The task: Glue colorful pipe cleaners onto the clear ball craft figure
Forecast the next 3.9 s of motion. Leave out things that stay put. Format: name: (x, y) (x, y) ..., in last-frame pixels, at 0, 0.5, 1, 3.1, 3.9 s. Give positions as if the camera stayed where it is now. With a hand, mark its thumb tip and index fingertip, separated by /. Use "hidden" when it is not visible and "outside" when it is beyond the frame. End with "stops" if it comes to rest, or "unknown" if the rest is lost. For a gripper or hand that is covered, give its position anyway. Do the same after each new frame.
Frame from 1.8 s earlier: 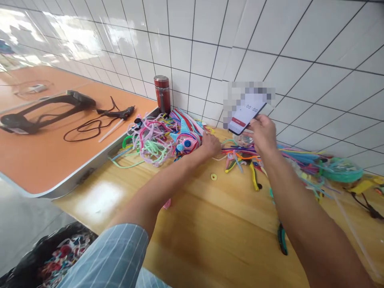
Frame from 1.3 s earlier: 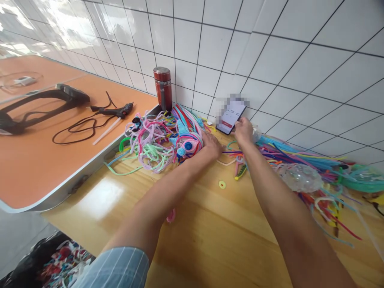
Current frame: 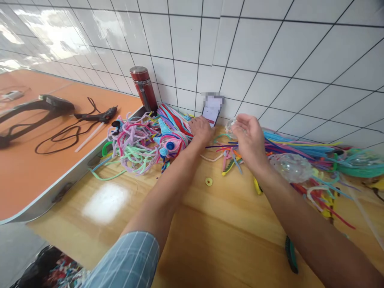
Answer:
ball craft figure with blue ears: (170, 146) (170, 146) (170, 146) (183, 124) (338, 270)
left hand: (203, 127)/(190, 121) (204, 124)/(192, 120) (205, 125)/(191, 120) (153, 123)/(168, 124) (282, 275)/(280, 204)
right hand: (221, 124)/(224, 116) (235, 185)/(232, 170) (246, 204)/(243, 187) (287, 222)/(275, 214) (294, 273)/(277, 206)

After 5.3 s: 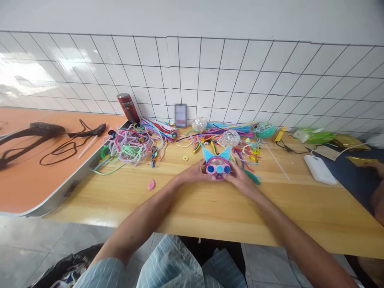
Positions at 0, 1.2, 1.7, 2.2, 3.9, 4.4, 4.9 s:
ball craft figure with blue ears: (218, 166) (160, 114) (158, 116) (157, 118) (157, 112) stops
left hand: (208, 181)/(206, 164) (155, 121)/(145, 116) (151, 124)/(144, 120) (150, 116)/(134, 114) (194, 155)/(196, 160) unknown
right hand: (210, 174)/(211, 162) (209, 178)/(206, 168) stops

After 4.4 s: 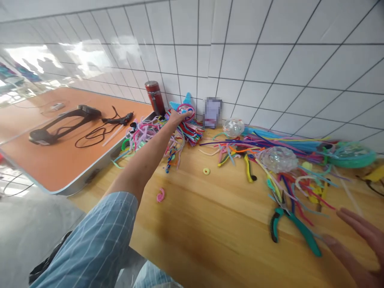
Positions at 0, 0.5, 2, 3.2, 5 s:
ball craft figure with blue ears: (183, 111) (183, 111) (242, 209) (247, 213) (239, 213)
teal-handled pliers: (287, 215) (287, 215) (287, 215) (290, 224) outside

